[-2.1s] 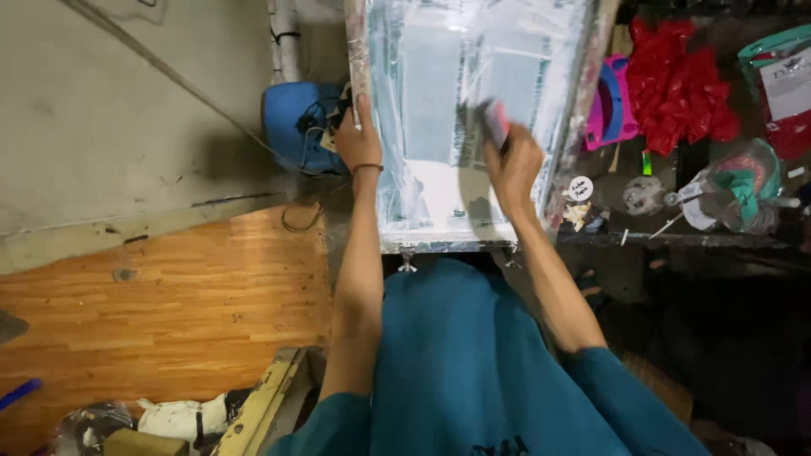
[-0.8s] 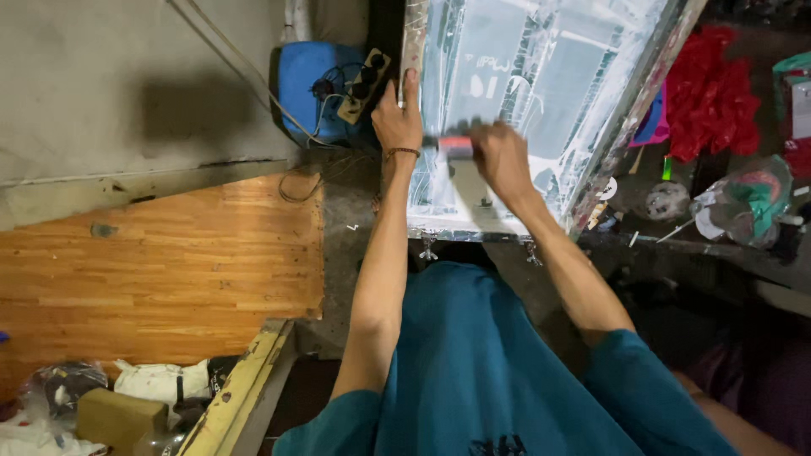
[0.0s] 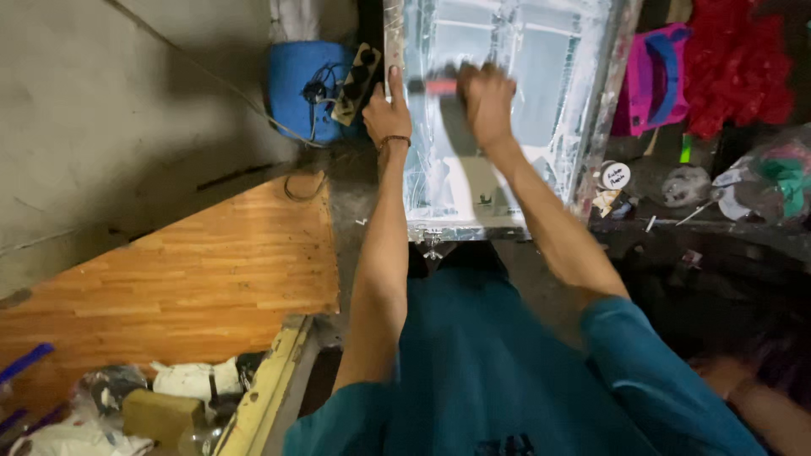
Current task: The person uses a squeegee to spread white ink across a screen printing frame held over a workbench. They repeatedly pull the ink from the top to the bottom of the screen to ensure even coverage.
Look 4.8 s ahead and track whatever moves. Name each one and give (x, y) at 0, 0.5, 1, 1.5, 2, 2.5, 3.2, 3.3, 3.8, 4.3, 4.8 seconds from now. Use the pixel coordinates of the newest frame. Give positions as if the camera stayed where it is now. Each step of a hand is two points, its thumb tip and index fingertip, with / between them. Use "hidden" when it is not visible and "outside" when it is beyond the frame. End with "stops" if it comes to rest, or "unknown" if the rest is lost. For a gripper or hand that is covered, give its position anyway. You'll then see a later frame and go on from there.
ink-covered screen printing frame: (501, 91) (510, 87) (462, 56) (493, 50) (505, 73) (519, 78) (524, 86) (525, 84) (521, 86) (514, 79) (510, 74)
small red and gray squeegee: (459, 86) (507, 198) (530, 224) (531, 225) (552, 219) (505, 217) (459, 220) (462, 210) (517, 217) (533, 205) (562, 174)
left hand: (393, 72)/(396, 89) (390, 66)/(389, 80) (365, 86)/(355, 75) (371, 75)/(364, 66) (378, 87)/(378, 79) (381, 84)/(379, 71) (385, 95)/(387, 79) (386, 91)/(386, 77) (385, 87)/(388, 79) (381, 86)/(380, 76) (381, 83)/(378, 77)
right hand: (472, 84)/(466, 79) (504, 207)/(500, 185) (524, 231)/(529, 211) (523, 232)/(532, 212) (537, 224)/(548, 203) (508, 228)/(503, 214) (461, 223)/(459, 213) (462, 217)/(463, 204) (523, 221)/(518, 213) (543, 217)/(531, 198) (558, 183)/(556, 164)

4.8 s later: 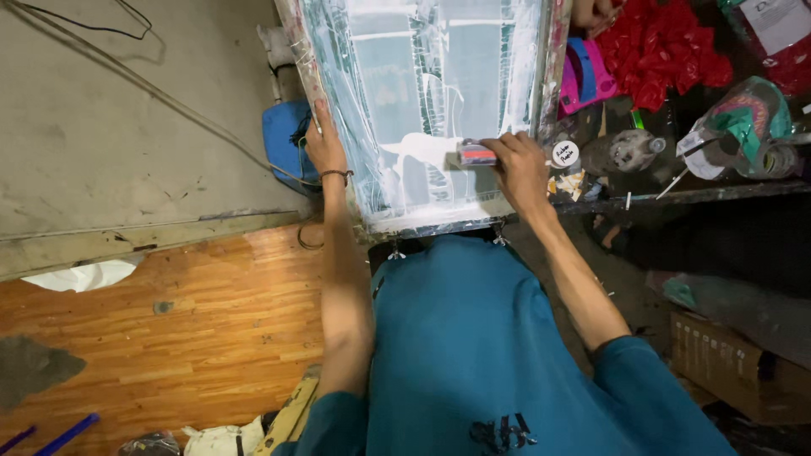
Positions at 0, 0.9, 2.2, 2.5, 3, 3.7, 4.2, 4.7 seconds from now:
ink-covered screen printing frame: (428, 82) (435, 81) (433, 92) (432, 103) (434, 89) (447, 74) (440, 100) (437, 89)
small red and gray squeegee: (492, 155) (478, 27) (493, 84) (464, 62) (434, 154) (394, 39) (401, 66) (428, 161)
left hand: (318, 103)/(326, 105) (320, 113)/(329, 112) (330, 101)/(337, 115) (337, 110)/(344, 125) (336, 100)/(351, 120) (335, 106)/(344, 117) (342, 104)/(355, 128) (333, 93)/(343, 112)
right hand: (492, 164)/(482, 146) (499, 25)/(475, 3) (496, 97)/(483, 73) (460, 59)/(454, 53) (445, 159)/(428, 147) (409, 48)/(383, 32) (405, 65)/(400, 63) (438, 177)/(425, 158)

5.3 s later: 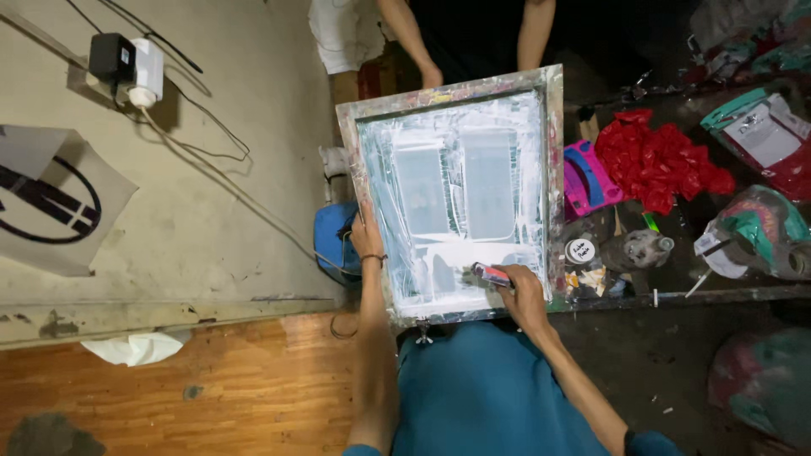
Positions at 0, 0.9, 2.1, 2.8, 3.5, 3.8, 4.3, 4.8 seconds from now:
small red and gray squeegee: (498, 277) (526, 271) (522, 288) (519, 280) (520, 280) (523, 279) (531, 269) (555, 263)
right hand: (498, 289)/(494, 270) (523, 282)/(522, 261) (517, 297)/(517, 275) (518, 289)/(513, 269) (521, 285)/(517, 267) (520, 292)/(516, 269) (525, 281)/(527, 261) (537, 272)/(552, 271)

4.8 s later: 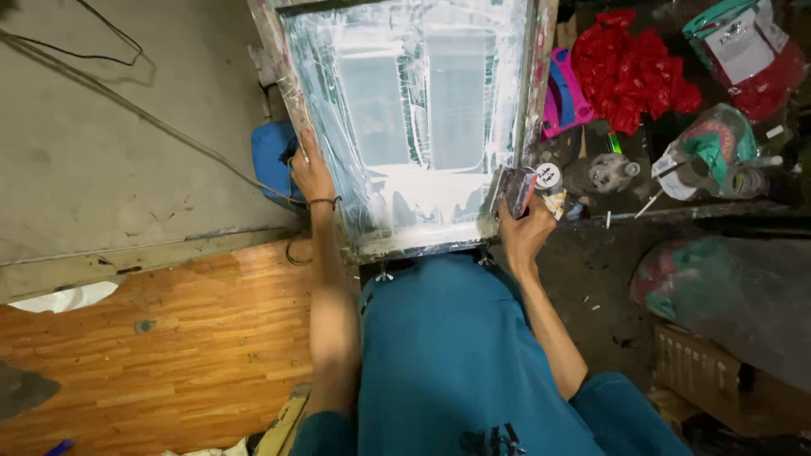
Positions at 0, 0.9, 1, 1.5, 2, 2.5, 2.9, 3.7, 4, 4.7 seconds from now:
ink-covered screen printing frame: (412, 109) (419, 110) (419, 110) (418, 109) (420, 111) (418, 115) (417, 118) (420, 123) (417, 116) (436, 104)
small red and gray squeegee: (520, 193) (499, 184) (483, 195) (464, 167) (466, 63) (466, 180) (466, 179) (455, 88) (454, 156) (374, 84)
left hand: (303, 132)/(314, 134) (306, 134)/(316, 137) (307, 135)/(319, 139) (305, 133)/(318, 138) (307, 139)/(317, 135) (310, 135)/(319, 140) (311, 132)/(321, 141) (324, 126)/(333, 138) (323, 119)/(336, 139) (323, 133)/(331, 141)
right hand: (501, 202)/(516, 202) (495, 199)/(501, 187) (484, 211)/(479, 186) (468, 172)/(458, 170) (481, 65)/(461, 45) (468, 181)/(460, 170) (466, 180)/(459, 170) (449, 85)/(444, 78) (457, 155)/(449, 152) (383, 80)/(364, 73)

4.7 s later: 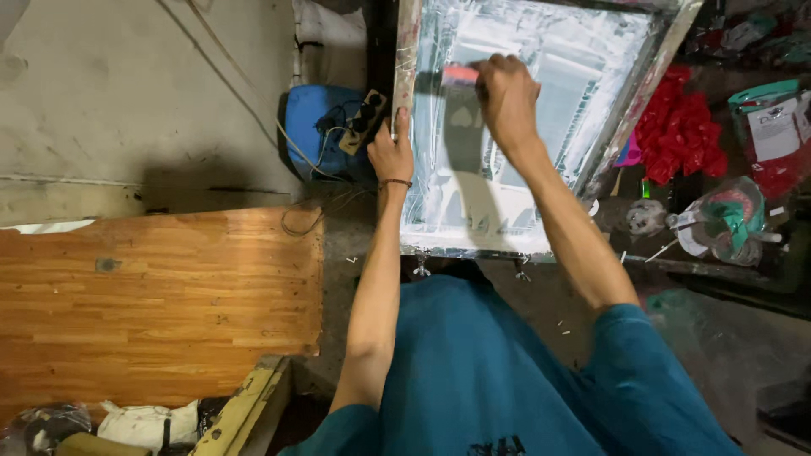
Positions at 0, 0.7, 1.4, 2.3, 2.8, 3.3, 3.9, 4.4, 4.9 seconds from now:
ink-covered screen printing frame: (525, 114) (492, 122) (509, 122) (524, 127) (524, 121) (516, 122) (505, 118) (494, 116) (496, 120)
small red and gray squeegee: (478, 79) (459, 107) (502, 216) (492, 97) (513, 67) (580, 59) (577, 101) (580, 103) (596, 79)
left hand: (404, 114)/(402, 123) (400, 105)/(399, 128) (393, 112)/(396, 127) (399, 119)/(401, 129) (401, 115)/(399, 127) (394, 116)/(400, 127) (392, 110)/(394, 124) (386, 113)/(385, 115) (386, 116)/(394, 136)
right hand: (488, 77)/(472, 66) (456, 109)/(454, 109) (498, 231)/(500, 203) (496, 103)/(483, 74) (517, 69)/(508, 38) (583, 51)/(577, 34) (574, 92)/(565, 82) (588, 106)/(578, 80) (614, 100)/(611, 55)

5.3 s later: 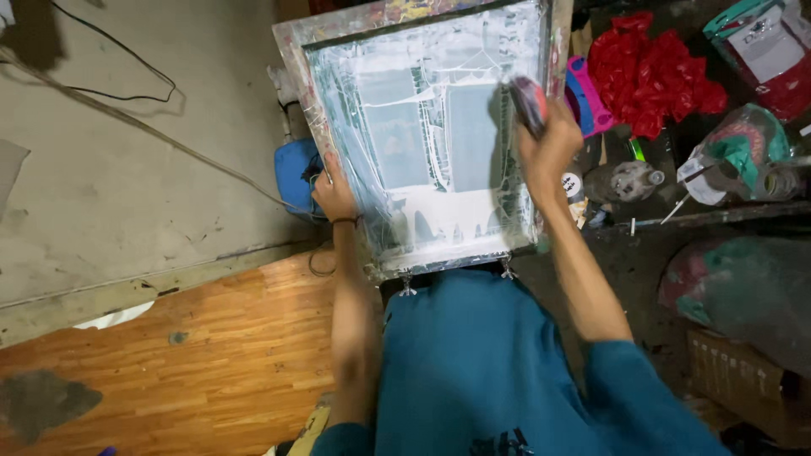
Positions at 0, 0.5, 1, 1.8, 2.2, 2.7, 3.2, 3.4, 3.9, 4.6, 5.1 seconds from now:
small red and gray squeegee: (531, 106) (529, 233) (533, 221) (510, 199) (461, 223) (424, 228) (435, 205) (492, 206) (481, 231) (478, 133) (473, 100)
left hand: (328, 153)/(342, 163) (323, 148)/(339, 156) (333, 158)/(348, 176) (332, 155)/(341, 153) (332, 155)/(345, 158) (335, 163)/(348, 157) (334, 158)/(350, 163) (334, 155)/(346, 161) (330, 150)/(342, 157) (331, 159)/(341, 161) (343, 168)/(342, 147)
right hand: (516, 126)/(532, 105) (514, 241)/(526, 235) (520, 228)/(538, 225) (491, 207)/(510, 210) (457, 234)/(461, 223) (429, 239)/(432, 227) (435, 213)/(442, 204) (484, 216)/(493, 208) (487, 242)/(477, 227) (492, 137)/(464, 115) (467, 100)/(458, 90)

